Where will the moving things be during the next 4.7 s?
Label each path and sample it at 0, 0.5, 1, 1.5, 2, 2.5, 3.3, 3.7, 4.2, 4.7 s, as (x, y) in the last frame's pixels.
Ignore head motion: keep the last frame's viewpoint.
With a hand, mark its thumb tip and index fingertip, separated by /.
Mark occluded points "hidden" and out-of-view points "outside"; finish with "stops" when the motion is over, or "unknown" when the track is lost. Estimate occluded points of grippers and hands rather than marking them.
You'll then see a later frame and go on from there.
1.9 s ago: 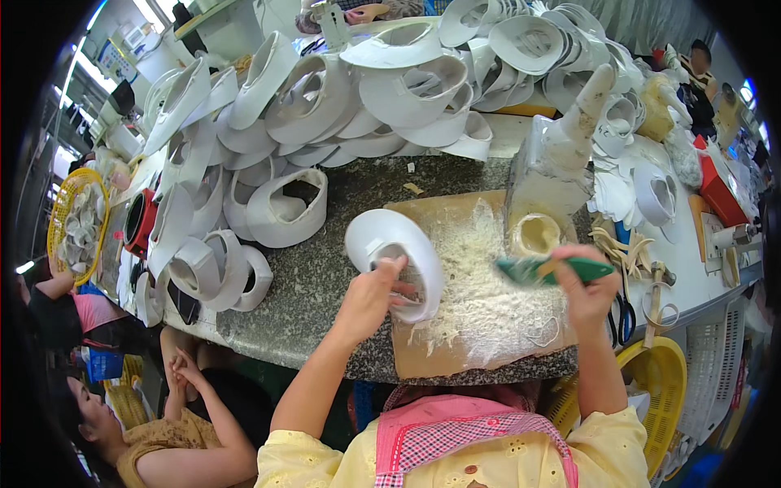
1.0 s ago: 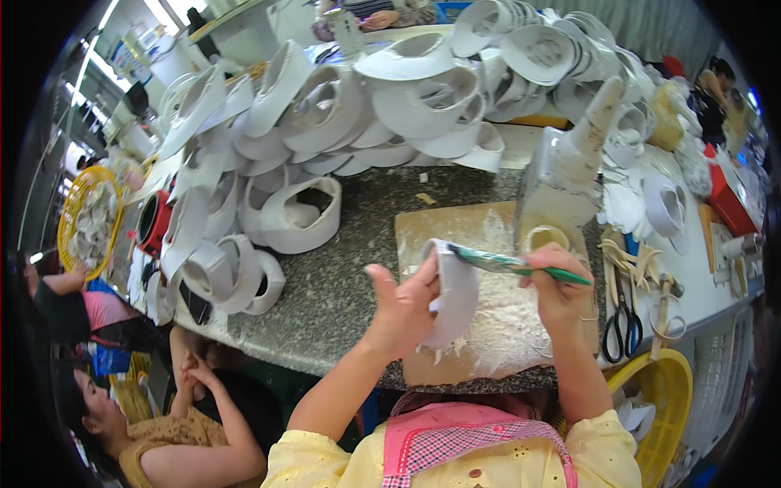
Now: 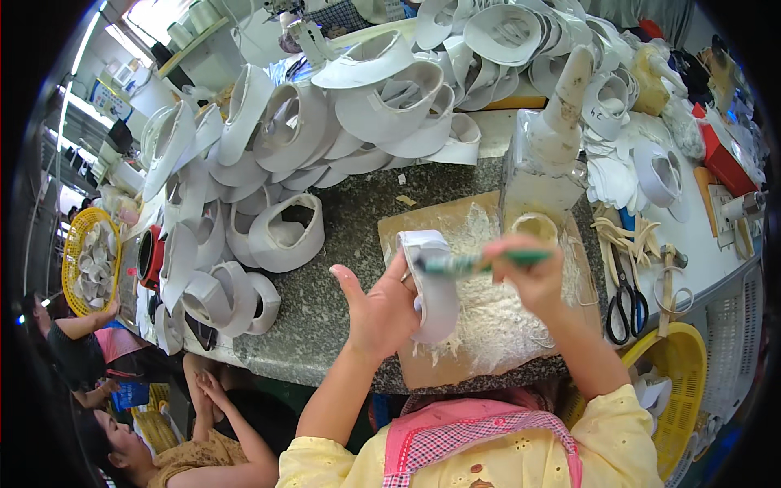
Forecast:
green glue brush: (482, 262) (515, 313) (485, 338) (513, 294) (505, 309) (489, 322) (566, 241) (542, 293) (461, 287) (583, 258)
white shoe upper: (430, 284) (445, 292) (444, 280) (440, 268) (455, 273) (444, 265) (396, 240) (399, 257) (426, 255) (397, 227)
left hand: (324, 269)/(426, 244) (439, 231)/(469, 245) (400, 314)/(396, 300) (398, 297)/(398, 293) (425, 306)/(423, 294) (416, 294)/(421, 270) (335, 310)/(335, 283) (349, 261)/(361, 231) (395, 249)/(414, 226) (443, 279)/(435, 274)
right hand: (497, 258)/(495, 244) (516, 323)/(514, 313) (491, 347)/(480, 344) (519, 303)/(507, 298) (505, 316)/(498, 311) (495, 300)/(495, 289) (569, 239)/(567, 228) (549, 293)/(546, 285) (466, 296)/(458, 288) (604, 254)/(603, 235)

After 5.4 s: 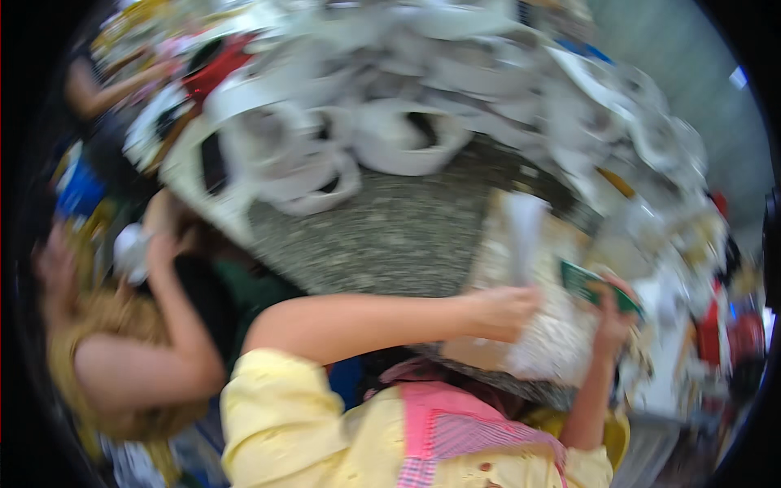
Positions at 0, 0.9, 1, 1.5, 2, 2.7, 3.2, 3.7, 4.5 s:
green glue brush: (598, 288) (544, 271) (559, 274) (495, 259) (537, 270) (538, 347) (569, 333) (574, 338) (580, 340)
white shoe upper: (525, 242) (506, 248) (500, 249) (493, 250) (494, 255) (519, 212) outside (266, 57) (274, 50)
left hand: (500, 327)/(504, 313) (477, 315)/(492, 297) (465, 305)/(482, 288) (457, 304)/(474, 291) (458, 312)/(472, 298) (473, 215)/(483, 211) (170, 30)/(180, 19) (210, 98)/(190, 92) (513, 304)/(526, 251)
right hand: (606, 292)/(610, 280) (554, 256)/(551, 253) (558, 265)/(553, 263) (499, 270)/(490, 260) (535, 289)/(526, 277) (548, 345)/(549, 338) (590, 337)/(585, 323) (593, 340)/(591, 330) (598, 340)/(596, 330)

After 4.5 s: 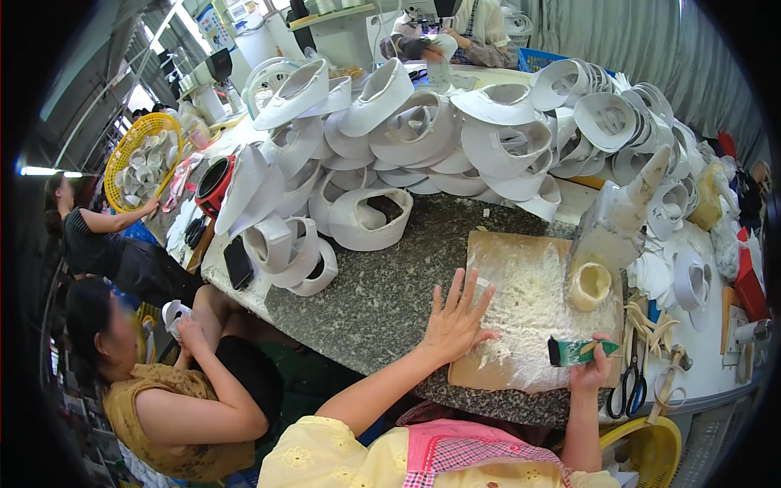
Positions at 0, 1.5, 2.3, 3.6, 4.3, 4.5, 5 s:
green glue brush: (581, 351) (585, 338) (713, 318) (516, 344) (543, 363) (530, 355) (519, 348)
white shoe upper: (688, 281) (688, 281) (703, 295) (462, 296) (471, 324) (471, 315) (477, 308)
left hand: (495, 335)/(490, 284) (466, 415)/(495, 364) (544, 360)/(558, 349) (431, 253)/(445, 264) (453, 282)/(462, 299) (457, 280)/(456, 269) (461, 350)/(473, 333)
right hand: (600, 346)/(598, 337) (606, 338)/(602, 325) (720, 297)/(714, 303) (513, 328)/(503, 332) (547, 349)/(533, 361) (528, 337)/(520, 346) (530, 322)/(518, 326)

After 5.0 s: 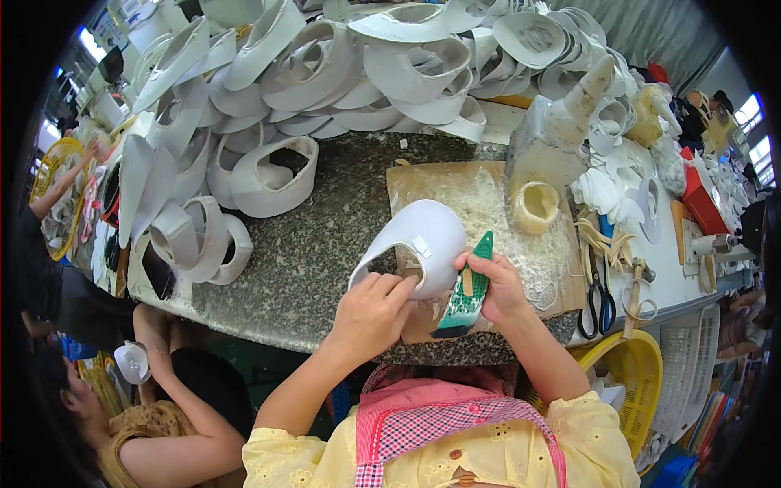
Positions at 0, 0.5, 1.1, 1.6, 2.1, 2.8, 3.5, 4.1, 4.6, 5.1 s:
green glue brush: (469, 287) (564, 212) (579, 230) (473, 235) (516, 247) (568, 238) (501, 226) (497, 262) (556, 206) (553, 214)
white shoe upper: (411, 253) (410, 255) (406, 245) (410, 252) (413, 247) (408, 237) (430, 234) (414, 228) (421, 223) (406, 224)
left hand: (405, 303)/(413, 282) (406, 300)/(418, 272) (406, 285)/(406, 269) (415, 296)/(411, 285) (408, 288)/(400, 279) (408, 276)/(408, 255) (379, 223)/(440, 222) (347, 218)/(422, 214) (443, 224)/(424, 209) (428, 265)/(435, 242)
right hand: (474, 256)/(461, 263) (567, 201)/(566, 194) (588, 226)/(591, 221) (468, 238)/(463, 230) (517, 241)/(516, 236) (569, 233)/(567, 228) (516, 221)/(517, 207) (497, 253)/(495, 241) (569, 206)/(572, 197) (562, 214)/(560, 208)

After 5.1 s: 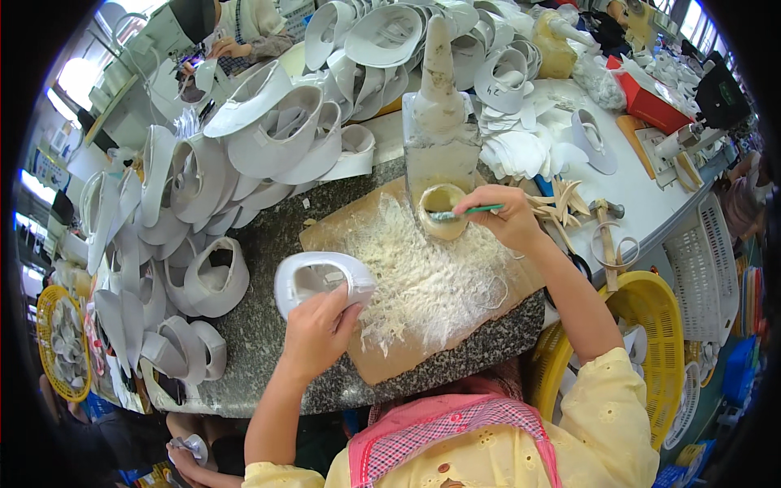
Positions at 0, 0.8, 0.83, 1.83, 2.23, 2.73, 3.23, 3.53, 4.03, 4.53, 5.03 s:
green glue brush: (466, 212) (492, 228) (482, 233) (390, 234) (413, 236) (427, 316) (403, 320) (382, 328) (424, 318) (468, 206) (496, 249)
white shoe upper: (325, 284) (336, 307) (335, 307) (360, 306) (366, 308) (364, 294) (377, 284) (366, 279) (378, 290) (370, 280) (344, 280)
left hand: (357, 315)/(353, 292) (333, 293)/(335, 270) (327, 287)/(335, 269) (257, 291)/(352, 270) (256, 298)/(354, 270) (408, 258)/(405, 261) (351, 316)/(335, 309) (343, 315)/(335, 302) (359, 326)/(363, 309) (329, 308)/(338, 293) (300, 307)/(307, 288)
right hand: (477, 207)/(470, 203) (497, 219)/(490, 212) (488, 224)/(481, 216) (404, 230)/(399, 227) (428, 245)/(426, 233) (427, 320)/(422, 318) (413, 325)/(400, 325) (398, 324)/(391, 325) (425, 333)/(411, 329) (472, 206)/(467, 195) (503, 243)/(496, 235)

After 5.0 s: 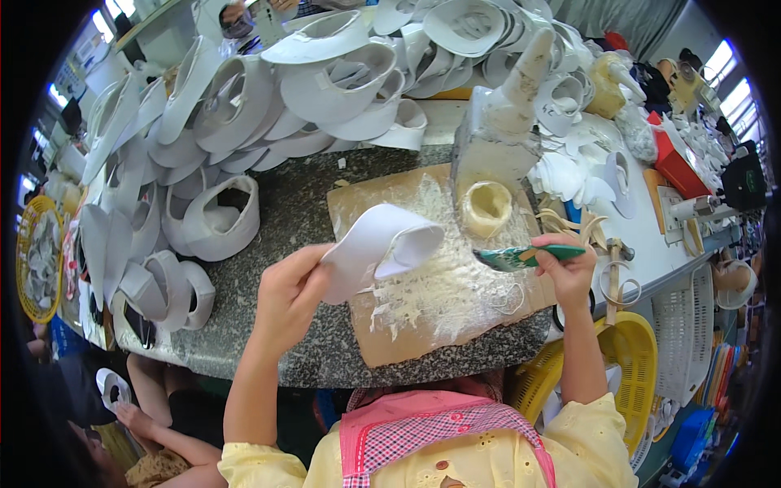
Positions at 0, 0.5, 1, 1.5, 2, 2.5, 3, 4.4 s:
green glue brush: (527, 256) (442, 266) (497, 246) (432, 242) (416, 249) (376, 253) (404, 272) (567, 239)
white shoe upper: (381, 250) (406, 227) (390, 227) (411, 237) (386, 258) (387, 260) (386, 259) (256, 37)
left hand: (325, 268)/(337, 249) (384, 229)/(392, 214) (398, 298)/(402, 280) (422, 318)/(418, 300) (376, 327)/(384, 304) (379, 330)/(386, 312) (381, 331)/(384, 315) (187, 111)/(189, 105)
right hand: (534, 252)/(532, 243) (443, 273)/(436, 266) (511, 240)/(511, 229) (434, 232)/(434, 229) (422, 240)/(419, 232) (385, 263)/(374, 259) (413, 289)/(402, 283) (580, 237)/(579, 230)

